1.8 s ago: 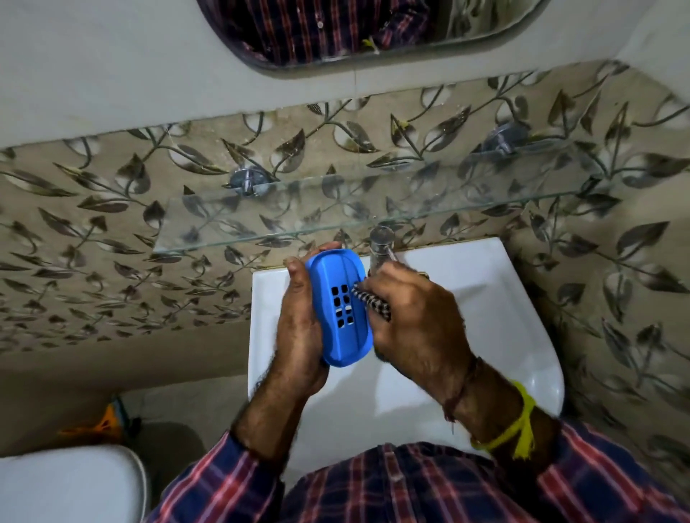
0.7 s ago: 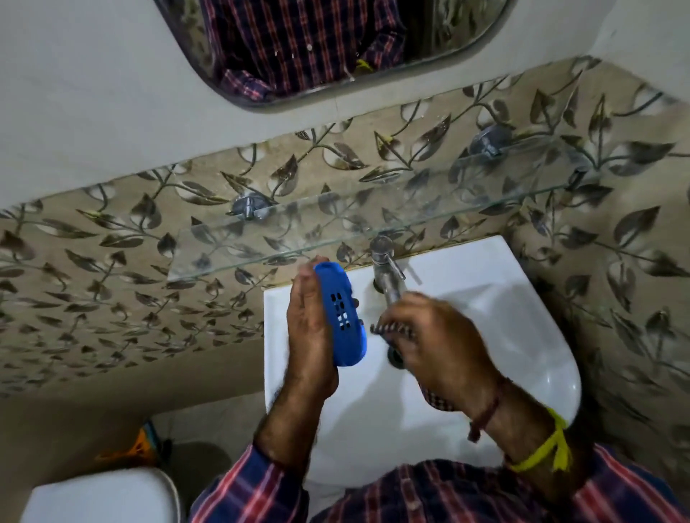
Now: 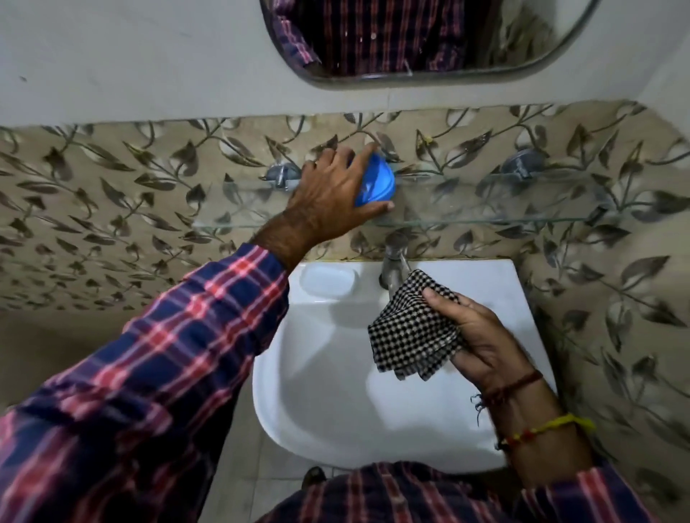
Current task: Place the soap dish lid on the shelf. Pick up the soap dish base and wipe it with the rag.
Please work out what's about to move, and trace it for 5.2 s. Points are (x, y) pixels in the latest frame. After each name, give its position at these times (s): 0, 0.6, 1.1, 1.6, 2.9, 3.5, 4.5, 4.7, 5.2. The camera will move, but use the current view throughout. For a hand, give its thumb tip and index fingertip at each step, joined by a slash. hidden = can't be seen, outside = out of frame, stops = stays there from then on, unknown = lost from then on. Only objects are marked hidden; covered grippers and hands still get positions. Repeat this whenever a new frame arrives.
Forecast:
blue slotted soap dish half: (372, 181) (343, 192) stops
white soap dish half with printed picture: (329, 281) (329, 281) (329, 281) (343, 301) (366, 314) (366, 313) (368, 305) (362, 302) (367, 309)
black and white checkered rag: (415, 328) (401, 339) (410, 349) (411, 351) (405, 343) (387, 340) (391, 365) (387, 369) (381, 363)
left hand: (389, 203)/(368, 143) (351, 232)/(342, 218) (313, 281)/(305, 289) (311, 299)/(310, 295) (386, 317)/(370, 274) (372, 274)/(391, 266) (356, 265)/(396, 269) (356, 265)/(384, 261) (359, 259)/(396, 278)
right hand: (426, 294)/(417, 292) (415, 308)/(411, 305) (423, 320)/(419, 316) (424, 320)/(422, 318) (390, 303)/(396, 287) (372, 288)/(368, 278) (362, 314)/(355, 310) (357, 322)/(350, 320) (343, 352)/(356, 352)

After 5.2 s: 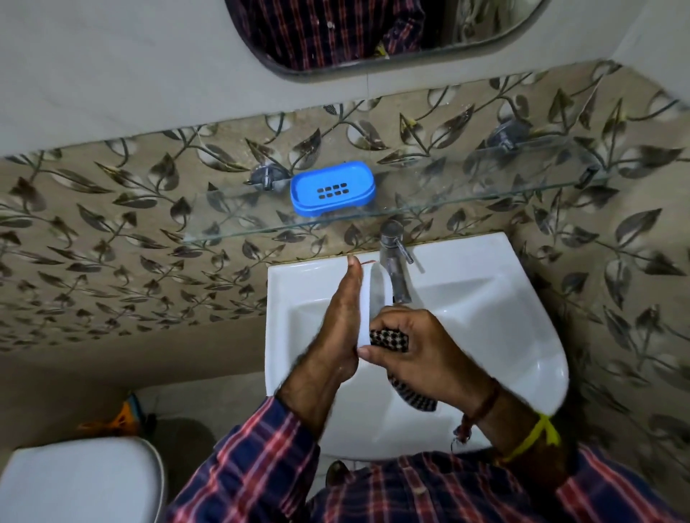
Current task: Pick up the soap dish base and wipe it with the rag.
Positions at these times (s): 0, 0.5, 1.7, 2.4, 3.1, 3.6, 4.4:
white soap dish half with printed picture: (374, 302) (374, 285) (380, 327) (368, 319) (379, 297) (361, 318) (372, 326)
black and white checkered rag: (397, 354) (397, 352) (409, 352) (397, 355) (404, 351) (389, 366) (408, 385)
left hand: (360, 254)/(399, 267) (359, 274)/(379, 263) (366, 279)/(409, 280) (355, 270)/(404, 297) (379, 311)/(365, 260) (341, 286)/(384, 297) (370, 277)/(375, 298)
right hand: (357, 349)/(371, 347) (370, 307)/(365, 307) (377, 309)/(374, 303) (370, 319)/(363, 306) (386, 301)/(379, 301) (363, 332)/(360, 317) (375, 359)/(368, 342)

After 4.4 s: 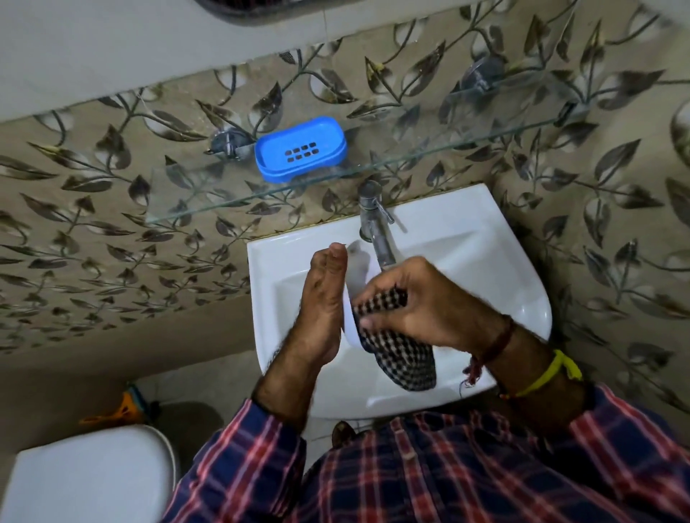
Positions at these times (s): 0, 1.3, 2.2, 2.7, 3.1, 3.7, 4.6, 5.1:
white soap dish half with printed picture: (356, 289) (332, 281) (345, 262) (359, 280) (351, 291) (350, 268) (348, 273) (363, 297)
black and white checkered rag: (396, 343) (409, 290) (451, 256) (393, 286) (376, 297) (370, 296) (366, 287) (366, 260)
left hand: (347, 239)/(357, 261) (284, 234)/(336, 246) (307, 210)/(349, 231) (326, 223)/(382, 234) (320, 240)/(375, 244) (321, 228)/(385, 246) (323, 226)/(373, 245) (337, 238)/(383, 238)
right hand: (361, 322)/(352, 306) (401, 263)/(385, 261) (463, 229)/(437, 228) (370, 260)/(370, 234) (349, 271)/(342, 254) (356, 292)/(351, 281) (358, 296)/(356, 287) (351, 253)/(355, 245)

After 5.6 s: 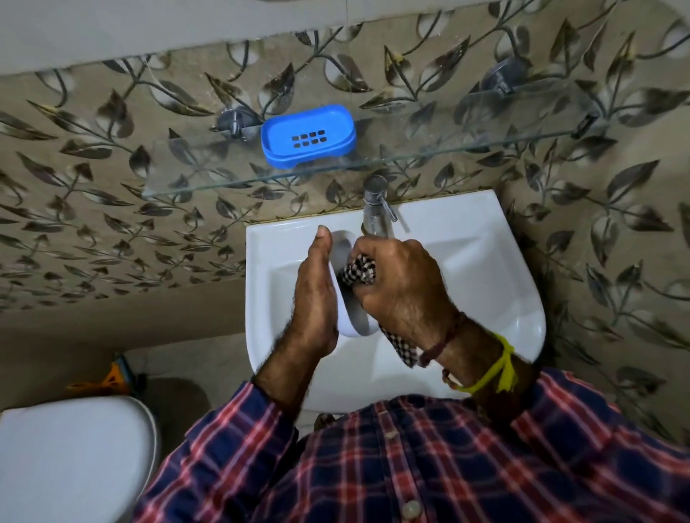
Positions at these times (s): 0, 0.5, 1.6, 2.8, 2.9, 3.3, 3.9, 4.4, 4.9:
white soap dish half with printed picture: (346, 288) (351, 273) (353, 294) (341, 279) (322, 266) (328, 262) (371, 284) (333, 302) (328, 300)
black and white checkered rag: (360, 273) (383, 347) (388, 307) (395, 335) (402, 333) (381, 317) (436, 254) (337, 262) (381, 294)
left hand: (328, 224)/(364, 245) (333, 225)/(351, 233) (346, 230)/(375, 239) (313, 228)/(337, 234) (287, 224)/(313, 222) (294, 212)/(311, 216) (378, 310)/(338, 309) (355, 306)/(345, 292) (345, 314)/(312, 323)
right hand: (354, 281)/(350, 264) (347, 328)/(346, 309) (354, 273)/(348, 256) (368, 322)/(364, 304) (356, 319)/(359, 296) (337, 321)/(341, 283) (404, 233)/(408, 213) (359, 285)/(333, 288) (380, 283)/(352, 256)

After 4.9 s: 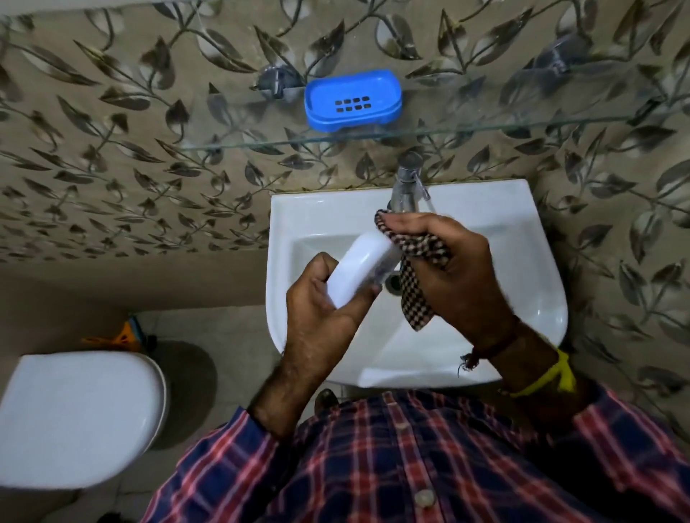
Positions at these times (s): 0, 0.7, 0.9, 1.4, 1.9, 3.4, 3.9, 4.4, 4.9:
white soap dish half with printed picture: (362, 266) (353, 267) (351, 253) (345, 255) (369, 241) (371, 256) (342, 233) (348, 218) (357, 227)
black and white checkered rag: (416, 264) (400, 267) (413, 272) (379, 249) (427, 259) (380, 220) (371, 253) (380, 281) (371, 247)
left hand: (377, 282)/(345, 288) (388, 284)/(357, 269) (385, 268)/(358, 239) (374, 265)/(362, 254) (364, 235)/(353, 228) (358, 207)/(386, 199) (310, 196)/(341, 186) (305, 175)/(354, 184) (345, 185)/(395, 194)
right hand: (416, 254)/(391, 224) (383, 263)/(377, 233) (387, 257)/(395, 227) (391, 250)/(358, 223) (403, 230)/(406, 200) (393, 224)/(365, 188) (385, 245)/(359, 225) (390, 258)/(367, 252) (398, 245)/(366, 217)

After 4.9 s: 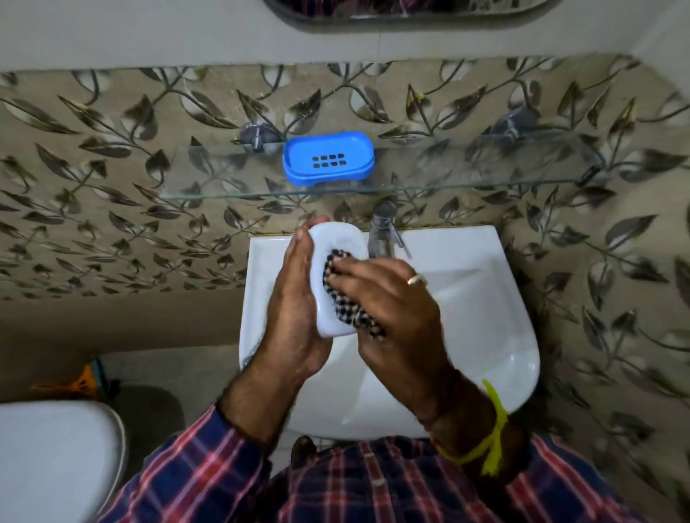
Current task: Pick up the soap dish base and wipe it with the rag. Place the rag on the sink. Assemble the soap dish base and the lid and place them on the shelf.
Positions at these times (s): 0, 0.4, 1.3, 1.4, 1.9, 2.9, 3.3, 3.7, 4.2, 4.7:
blue slotted soap dish half: (329, 159) (329, 159) (329, 159) (329, 159) (329, 159) (329, 159) (329, 159) (329, 159) (335, 160) (350, 161)
white soap dish half with printed picture: (333, 278) (347, 299) (362, 317) (355, 319) (245, 322) (312, 313) (328, 338) (299, 269) (282, 180) (270, 156)
black and white checkered rag: (347, 298) (369, 269) (445, 334) (430, 331) (284, 269) (276, 254) stops
left hand: (321, 238)/(370, 246) (295, 255)/(351, 247) (366, 302)/(360, 285) (358, 301)/(353, 288) (245, 302)/(234, 294) (287, 292)/(319, 290) (331, 294)/(347, 299) (316, 247)/(290, 237) (299, 185)/(257, 150) (276, 142)/(256, 110)
right hand: (373, 297)/(341, 270) (383, 294)/(356, 249) (439, 305)/(443, 313) (429, 309)/(431, 312) (308, 265)/(302, 253) (346, 276)/(341, 267) (346, 287)/(344, 285) (346, 225)/(350, 219) (336, 198)/(346, 133) (361, 176)/(389, 117)

